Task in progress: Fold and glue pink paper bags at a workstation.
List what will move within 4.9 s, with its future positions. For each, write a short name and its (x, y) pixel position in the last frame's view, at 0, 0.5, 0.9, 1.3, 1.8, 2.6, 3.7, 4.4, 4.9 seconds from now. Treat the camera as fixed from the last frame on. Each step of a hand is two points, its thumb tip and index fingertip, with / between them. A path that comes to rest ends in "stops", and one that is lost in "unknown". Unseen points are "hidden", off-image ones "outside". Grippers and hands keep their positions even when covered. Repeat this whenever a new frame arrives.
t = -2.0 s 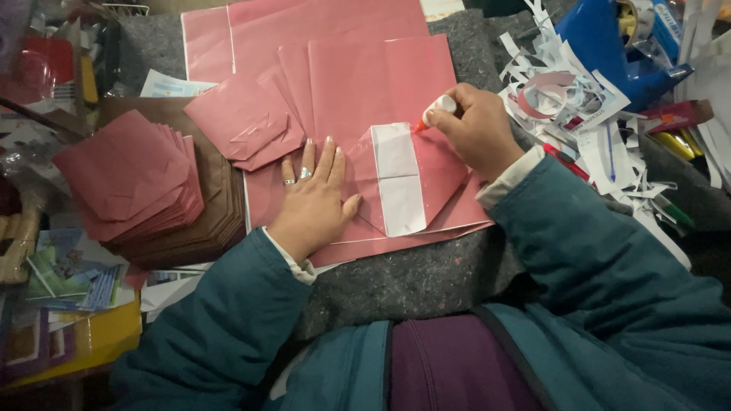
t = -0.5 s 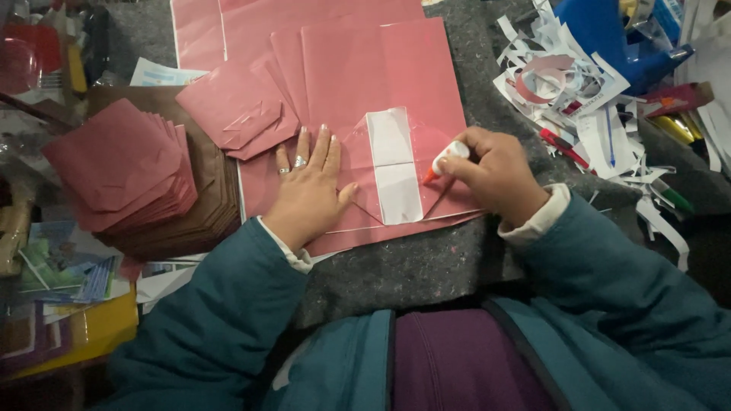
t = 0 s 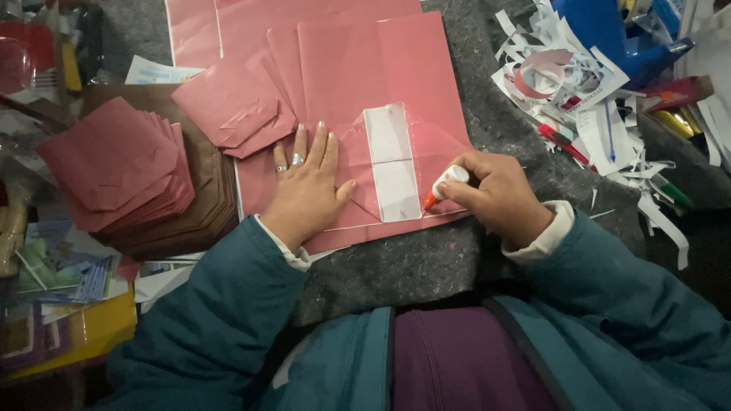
white glue bottle with orange cap: (447, 185) (447, 161) (451, 173) (451, 179) (410, 197) (422, 189) (414, 198) (410, 197) (501, 142)
right hand: (443, 189)/(447, 186) (444, 164)/(451, 161) (446, 177)/(452, 174) (448, 182)/(455, 177) (404, 204)/(404, 199) (411, 198)/(414, 196) (406, 205)/(409, 203) (401, 205)/(405, 204) (512, 160)/(510, 143)

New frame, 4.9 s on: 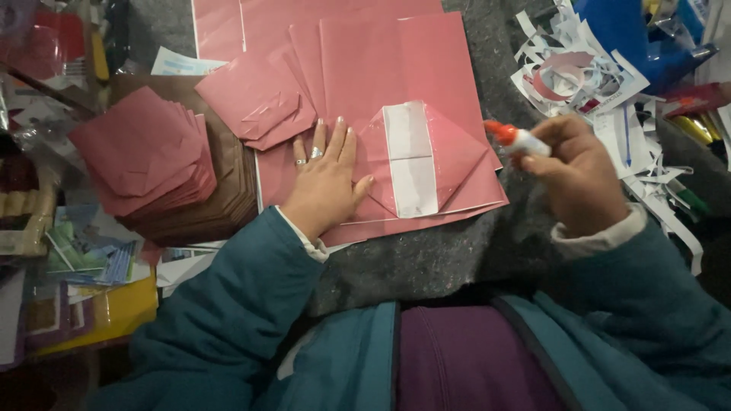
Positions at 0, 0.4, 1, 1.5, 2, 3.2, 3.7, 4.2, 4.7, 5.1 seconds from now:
white glue bottle with orange cap: (520, 140) (543, 134) hidden hidden hidden hidden hidden (539, 140) stops
left hand: (371, 181)/(348, 131) (362, 175)/(350, 134) (359, 141)/(352, 131) (355, 151)/(353, 138) (353, 149)/(355, 136) (355, 142)/(356, 134) (353, 154)/(359, 151) (351, 157)/(357, 159) (349, 165)/(356, 152) (351, 162)/(356, 150)
right hand: (530, 160)/(530, 142) (541, 153)/(565, 138) (448, 133)/(450, 115) (452, 138)/(451, 130) (459, 142)/(455, 133) (459, 139)/(455, 128) (460, 144)/(455, 144) (461, 151)/(458, 151) (468, 150)/(451, 139) (430, 181)/(421, 141)

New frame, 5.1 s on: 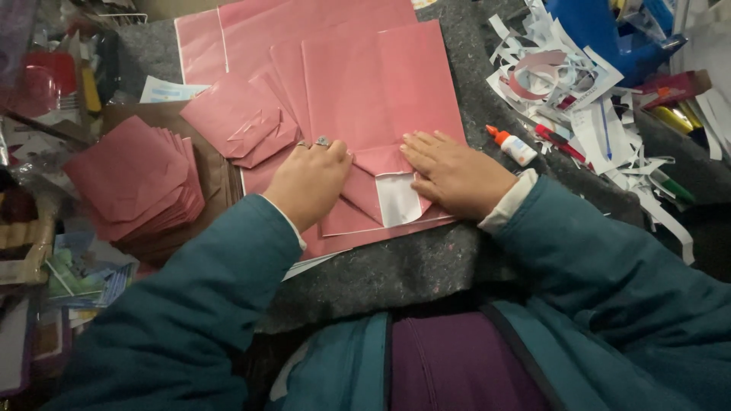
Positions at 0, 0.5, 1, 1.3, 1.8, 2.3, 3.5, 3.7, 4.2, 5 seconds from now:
left hand: (338, 174)/(341, 162) (384, 207)/(380, 154) (364, 228)/(356, 159) (359, 223)/(355, 159) (346, 212)/(344, 202) (350, 197)/(343, 195) (349, 198)/(340, 193) (349, 196)/(339, 192) (351, 191)/(342, 189) (374, 196)/(374, 178)
right hand: (415, 188)/(404, 150) (421, 215)/(410, 149) (433, 225)/(426, 144) (439, 202)/(426, 159) (443, 191)/(444, 182) (443, 192)/(445, 182) (445, 187)/(452, 184) (443, 185)/(450, 183) (441, 180)/(452, 177) (440, 178)/(450, 174)

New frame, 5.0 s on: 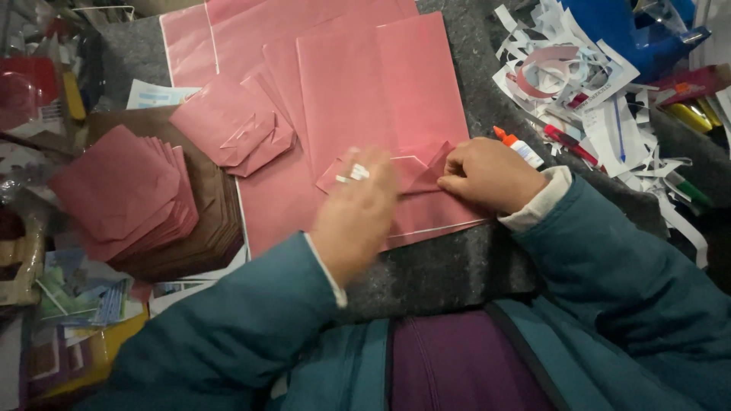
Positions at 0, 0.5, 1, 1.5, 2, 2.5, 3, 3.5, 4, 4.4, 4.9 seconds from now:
left hand: (375, 204)/(375, 185) (441, 238)/(415, 170) (445, 247)/(415, 169) (445, 246)/(415, 170) (446, 247)/(417, 171) (442, 251)/(418, 176) (358, 185)/(352, 176) (355, 185)/(350, 177) (372, 200)/(374, 180) (429, 223)/(399, 162) (437, 235)/(398, 164)
right hand: (442, 183)/(452, 179) (441, 184)/(451, 178) (445, 182)/(454, 175) (447, 183)/(455, 177) (423, 217)/(414, 172) (399, 226)/(396, 165) (395, 244)/(384, 176) (394, 247)/(382, 181) (394, 254)/(378, 185) (396, 246)/(381, 186) (406, 239)/(404, 167)

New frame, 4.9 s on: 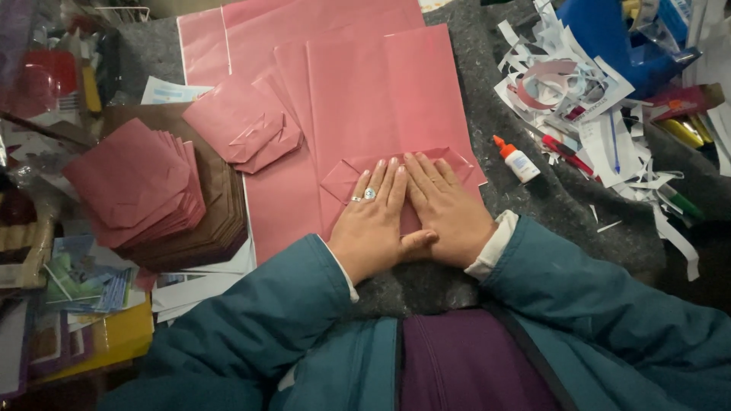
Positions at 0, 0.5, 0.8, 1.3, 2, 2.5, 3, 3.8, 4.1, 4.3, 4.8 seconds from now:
left hand: (434, 236)/(399, 165) (429, 238)/(394, 169) (422, 234)/(389, 164) (428, 218)/(393, 151) (429, 216)/(386, 149) (422, 206)/(381, 146) (415, 206)/(374, 148) (429, 226)/(408, 158) (425, 226)/(392, 159) (411, 223)/(374, 159) (404, 205)/(351, 140)
right hand: (403, 240)/(405, 168) (410, 254)/(428, 164) (417, 258)/(432, 163) (411, 206)/(405, 155) (408, 200)/(418, 142) (450, 195)/(456, 145) (443, 205)/(450, 157) (426, 239)/(426, 164) (427, 241)/(428, 167) (428, 241)/(429, 165) (454, 206)/(479, 118)

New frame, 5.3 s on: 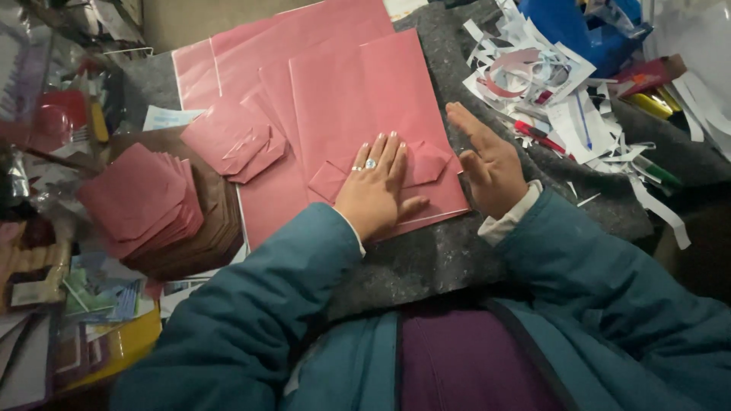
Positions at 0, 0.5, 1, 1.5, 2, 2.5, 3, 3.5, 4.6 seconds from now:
large pink paper bag with folded base: (367, 119) (372, 119) (371, 121) (362, 87) (378, 108) (321, 60) (314, 75) (222, 41) (365, 109)
flat folded pink paper bag blanks: hidden hidden hidden (382, 177) (382, 177) (382, 177) (368, 151) (362, 148) (394, 205)
left hand: (425, 199)/(401, 143) (428, 205)/(402, 148) (396, 189)/(404, 162) (355, 137)/(364, 108) (373, 158)/(388, 138) (271, 87)/(280, 80) (268, 115)/(279, 108) (50, 38)/(65, 70) (387, 184)/(396, 157)
right hand: (463, 153)/(454, 115) (418, 205)/(421, 140) (443, 174)/(445, 147) (432, 203)/(437, 169) (391, 238)/(379, 187) (418, 199)/(422, 158) (418, 160)/(439, 122) (425, 149)/(416, 141) (382, 120)/(383, 95)

